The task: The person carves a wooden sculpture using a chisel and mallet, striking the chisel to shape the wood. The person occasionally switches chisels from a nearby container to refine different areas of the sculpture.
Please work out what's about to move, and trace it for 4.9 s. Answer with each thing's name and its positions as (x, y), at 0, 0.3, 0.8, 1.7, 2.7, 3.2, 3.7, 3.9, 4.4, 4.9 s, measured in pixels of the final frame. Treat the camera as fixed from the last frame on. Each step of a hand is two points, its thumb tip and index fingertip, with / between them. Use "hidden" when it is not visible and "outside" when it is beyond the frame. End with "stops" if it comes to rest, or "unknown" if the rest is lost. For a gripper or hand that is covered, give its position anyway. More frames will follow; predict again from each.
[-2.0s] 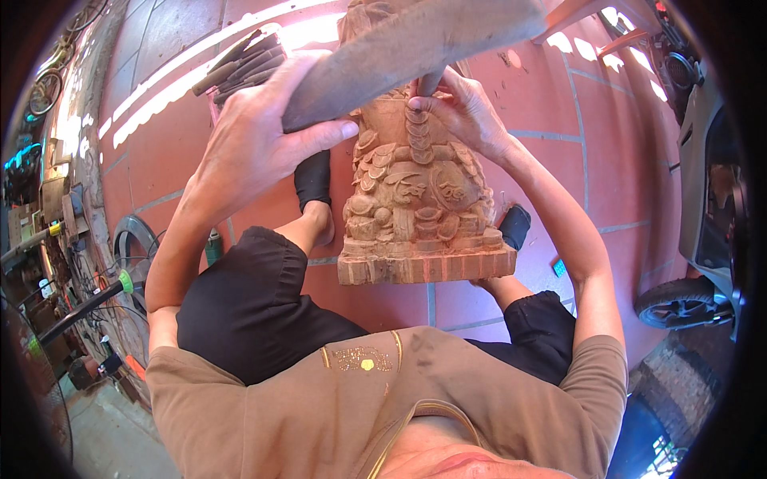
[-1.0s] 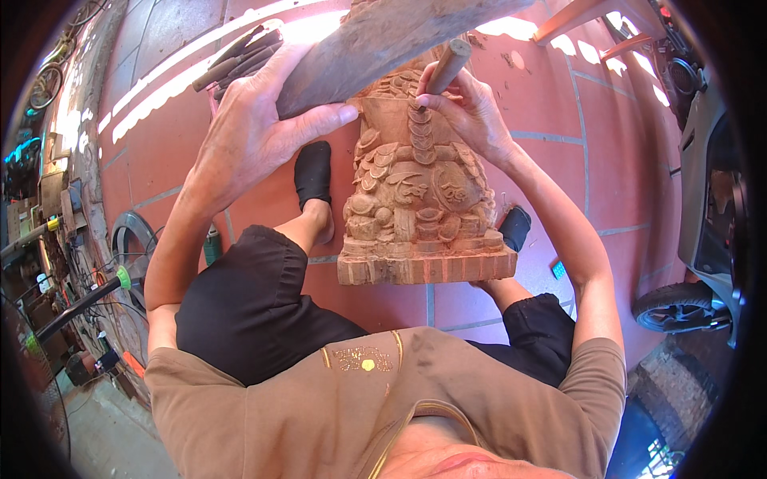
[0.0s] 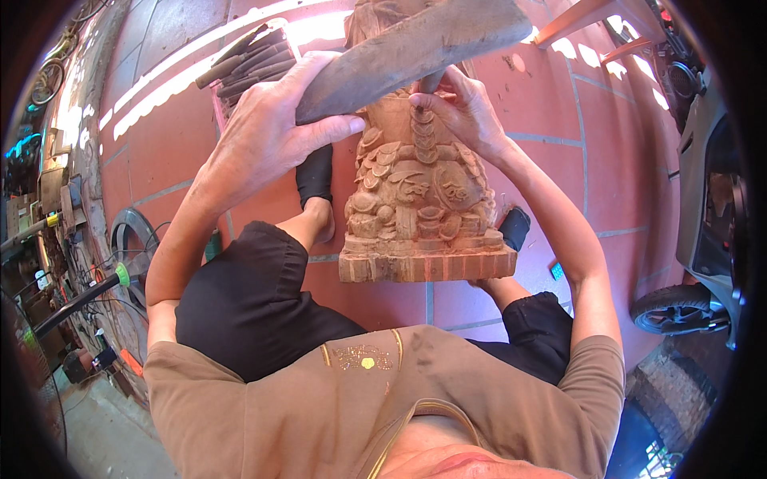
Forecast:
flat wooden mallet: (393, 59) (338, 40) (384, 59) (390, 64) (138, 181) (288, 181) (336, 173) (334, 170) stops
wooden-handled carving chisel: (430, 84) (433, 74) (425, 81) (434, 84) (430, 74) (408, 73) (414, 68) (408, 74) (408, 83) (399, 92)
left hand: (358, 123)/(343, 60) (335, 92)/(311, 33) (355, 124)/(341, 63) (361, 126)/(348, 71) (190, 213)/(198, 127) (334, 232)/(315, 206) (360, 213)/(347, 201) stops
right hand: (413, 96)/(420, 81) (414, 100)/(418, 77) (407, 98)/(410, 77) (417, 98)/(421, 80) (416, 96)/(411, 78) (400, 98)/(399, 76) (402, 93)/(402, 71) (400, 97)/(403, 77) (401, 102)/(406, 83) (397, 114)/(397, 89)

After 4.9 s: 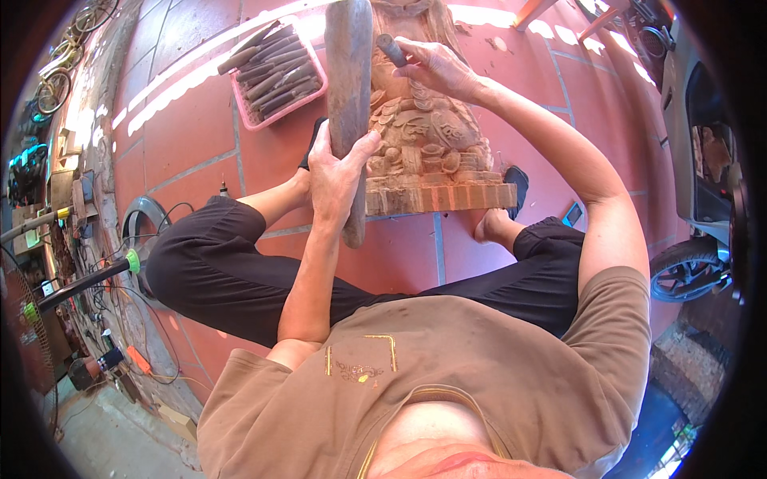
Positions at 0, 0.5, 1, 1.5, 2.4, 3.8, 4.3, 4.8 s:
flat wooden mallet: (349, 102) (354, 96) (361, 99) (375, 98) (370, 101) (382, 107) (383, 104) (378, 97)
wooden-handled carving chisel: (395, 54) (394, 58) (400, 54) (408, 61) (419, 54) (430, 57) stops
left hand: (371, 134)/(358, 131) (378, 140)/(353, 124) (388, 140)/(366, 124) (393, 140)/(368, 121) (397, 144)/(371, 120) (404, 152)/(378, 127) (403, 149)/(377, 122) (402, 147)/(376, 120)
right hand: (395, 71)/(394, 51) (395, 73)/(390, 53) (400, 71)/(397, 56) (405, 71)/(401, 56) (413, 71)/(410, 60) (422, 74)/(417, 64) (429, 74)/(422, 63) (430, 71)/(419, 64)

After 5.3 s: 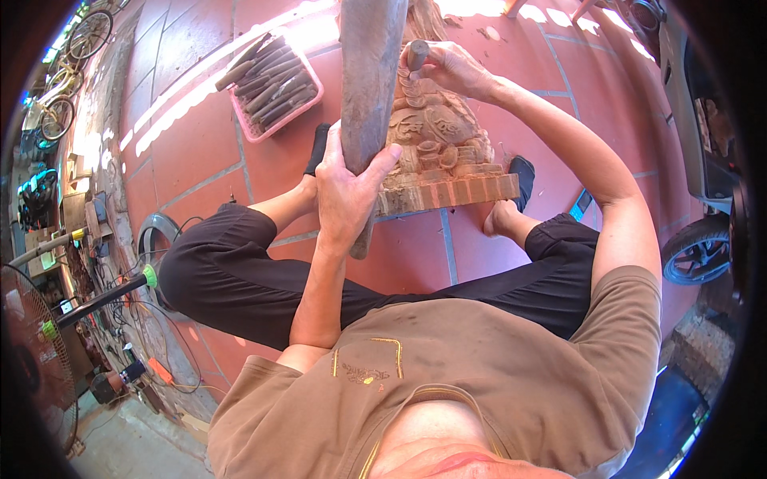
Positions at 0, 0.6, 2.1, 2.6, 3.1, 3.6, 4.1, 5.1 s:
flat wooden mallet: (367, 101) (365, 94) (338, 33) (430, 24) (449, 39) (419, 20) (415, 27) (443, 44)
wooden-handled carving chisel: (416, 57) (408, 60) (460, 66) (450, 63) (456, 63) (462, 64) (462, 63) hidden
left hand: (395, 148)/(363, 121) (399, 148)/(361, 116) (365, 59)/(354, 15) (423, 66)/(418, 5) (440, 81)/(437, 33) (419, 52)/(404, 5) (409, 61)/(397, 16) (429, 72)/(422, 29)
right hand: (415, 70)/(407, 64) (413, 69)/(403, 64) (431, 65)/(439, 60) (423, 64)/(431, 60) (425, 64)/(434, 58) (437, 62)/(443, 57) (436, 62)/(442, 56) (431, 62)/(438, 53)

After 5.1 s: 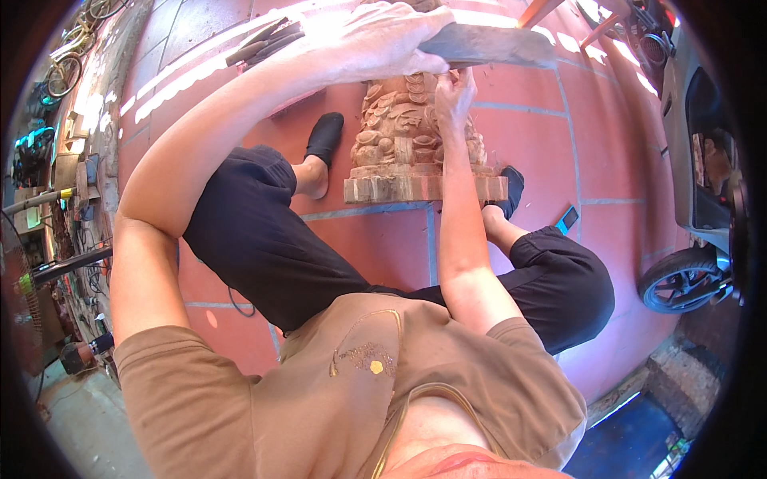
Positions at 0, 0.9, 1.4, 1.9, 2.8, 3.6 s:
flat wooden mallet: (453, 43) (421, 26) (427, 31) (439, 60) (420, 31) (458, 56)
wooden-handled carving chisel: hidden (475, 73) (465, 75) (463, 74) (458, 73) hidden
left hand: (436, 66)/(435, 27) (410, 52)/(392, 24) (413, 57)/(399, 24) (424, 80)/(423, 45) (407, 57)/(393, 26) (434, 83)/(431, 46)
right hand: (438, 63)/(446, 55) (452, 71)/(460, 66) (437, 74)/(446, 68) stops

